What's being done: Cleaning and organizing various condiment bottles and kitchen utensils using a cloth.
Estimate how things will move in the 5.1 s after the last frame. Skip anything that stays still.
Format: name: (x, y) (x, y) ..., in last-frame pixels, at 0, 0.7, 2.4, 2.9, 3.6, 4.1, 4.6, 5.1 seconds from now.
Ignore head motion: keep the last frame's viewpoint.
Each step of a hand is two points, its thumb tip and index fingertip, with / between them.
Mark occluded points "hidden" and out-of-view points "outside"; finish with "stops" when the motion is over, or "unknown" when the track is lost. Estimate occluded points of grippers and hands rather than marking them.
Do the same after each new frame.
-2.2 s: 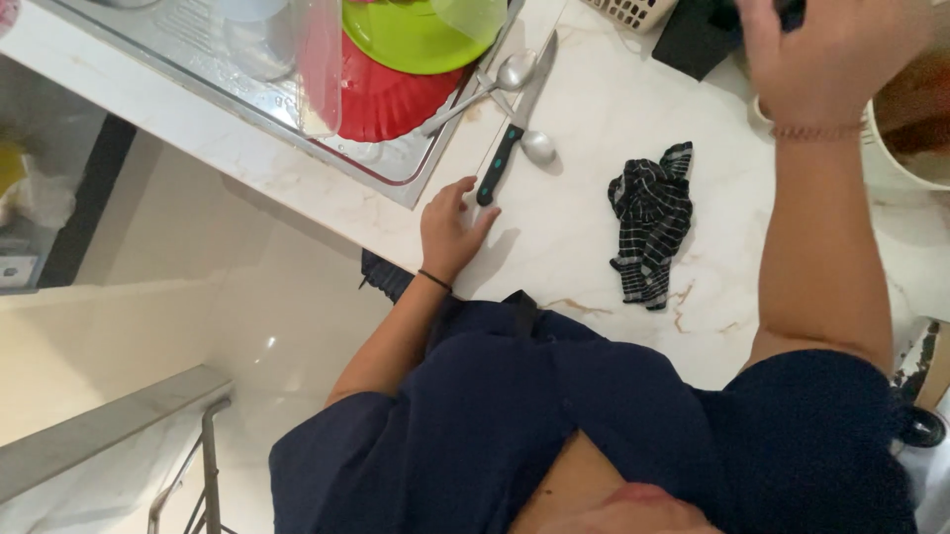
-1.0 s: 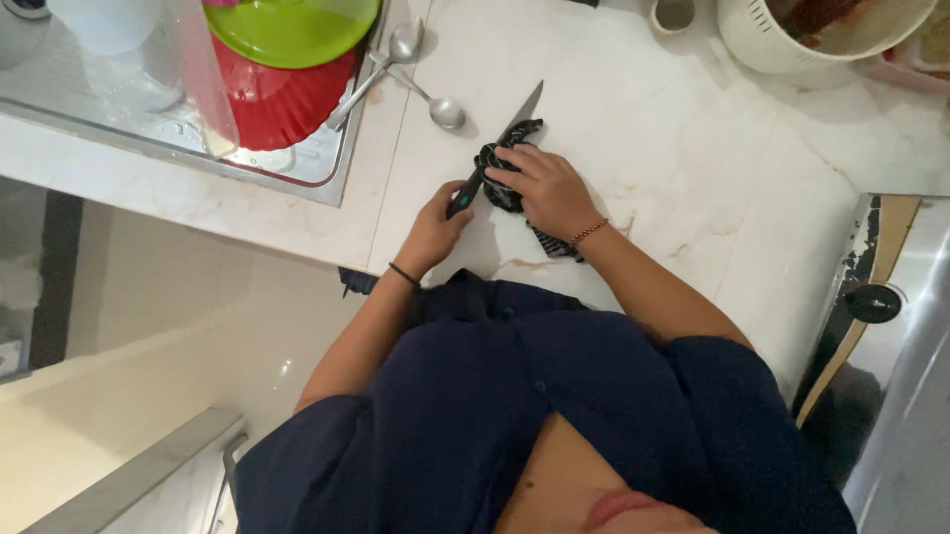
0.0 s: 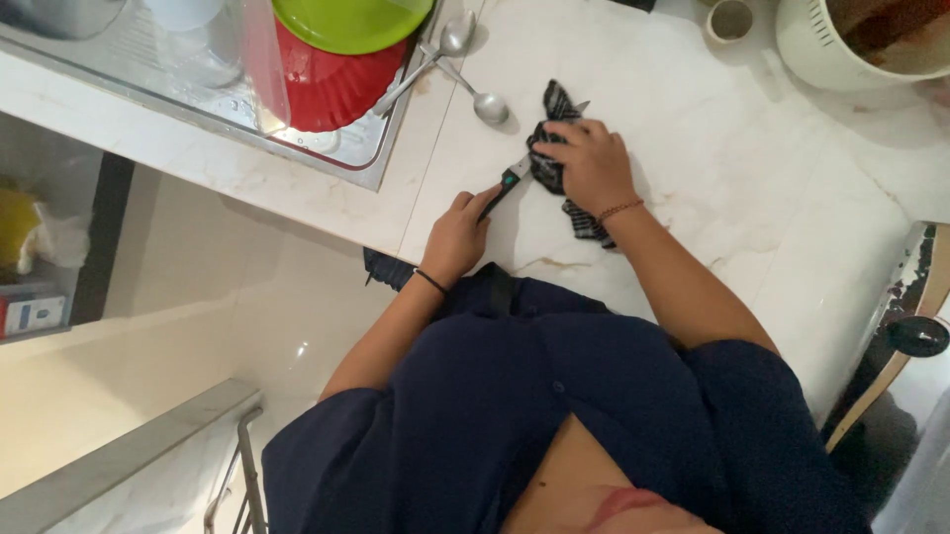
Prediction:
black-handled kitchen knife: (522, 168) (542, 158) hidden hidden hidden hidden hidden hidden
black and white checked cloth: (561, 160) (534, 214) (562, 197) (562, 197) (562, 197) (549, 180) (561, 220) (581, 237)
metal spoon: (430, 59) (430, 59) (430, 59) (430, 59) (430, 59) (430, 59) (440, 43) (457, 53)
left hand: (487, 222)/(498, 186) (537, 182)/(537, 146) (425, 186)/(426, 174) (428, 180)/(430, 170) (427, 184)/(429, 175) (431, 175)/(432, 162) (433, 58)/(429, 42) (442, 59)/(442, 57)
right hand: (572, 160)/(538, 152) (536, 197)/(541, 164) unknown

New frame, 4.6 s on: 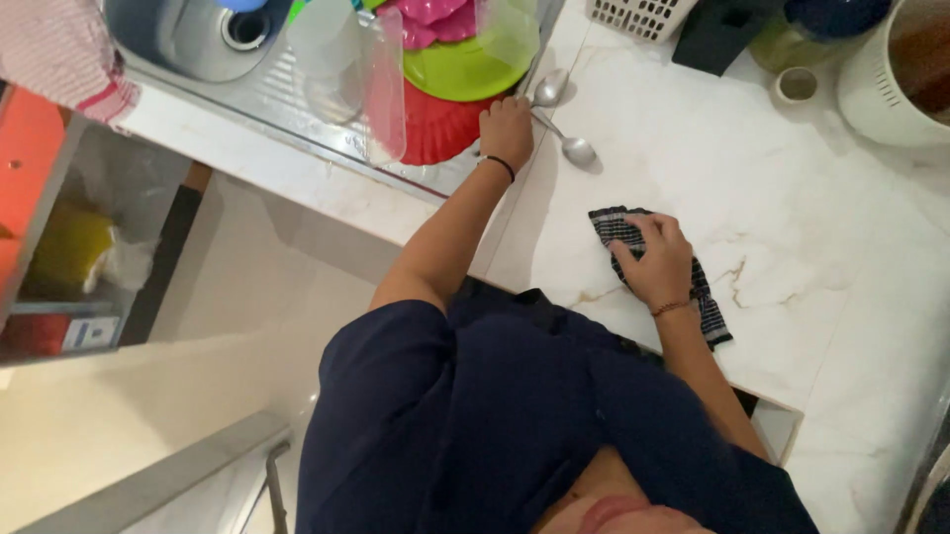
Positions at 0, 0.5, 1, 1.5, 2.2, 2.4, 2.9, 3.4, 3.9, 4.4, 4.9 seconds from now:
black and white checked cloth: (650, 264) (668, 281) (614, 213) (629, 192) (585, 255) (606, 260) (606, 260) (606, 260) (582, 257) (630, 221) (615, 202)
metal spoon: (534, 102) (545, 110) (559, 138) (572, 170) (560, 116) (558, 112) outside hidden hidden hidden hidden
metal spoon: (558, 133) (558, 133) (558, 133) (558, 133) (558, 133) (558, 133) (558, 133) (558, 133) (561, 126) (586, 149) (575, 179)
left hand: (529, 114)/(527, 101) (534, 116)/(534, 114) (552, 154)/(555, 149) (562, 182)/(565, 187) (558, 114)/(566, 124) (548, 128)/(561, 134) (539, 172)/(549, 146) (537, 162)/(549, 148) (549, 138)/(573, 118) (578, 149)/(578, 144) (568, 184)/(571, 187)
right hand: (612, 241)/(629, 215) (637, 239)/(648, 215) (603, 199)/(619, 175) (609, 182)/(600, 149) (568, 228)/(585, 216) (598, 190)/(615, 151) (724, 6)/outside outside (560, 205)/(574, 185) (669, 209)/(692, 206) (659, 173)/(659, 157)

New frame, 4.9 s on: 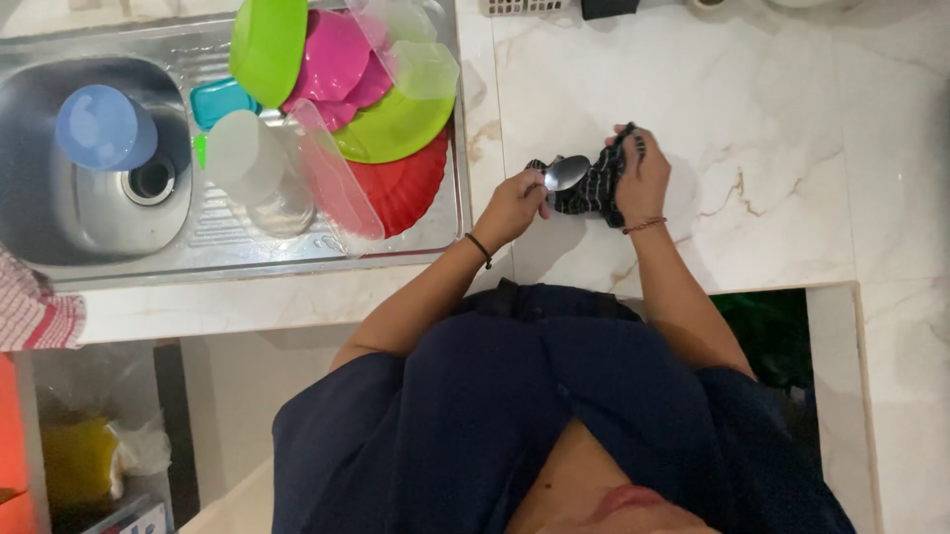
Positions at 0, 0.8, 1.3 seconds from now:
black and white checked cloth: (594, 184) (533, 227) (538, 233)
metal spoon: (548, 181) (480, 126) (577, 40)
left hand: (543, 189)/(547, 189) (476, 115)/(488, 116) (548, 217)/(512, 149)
right hand: (622, 143)/(615, 128) (526, 234)/(536, 206) (599, 32)/(590, 20)

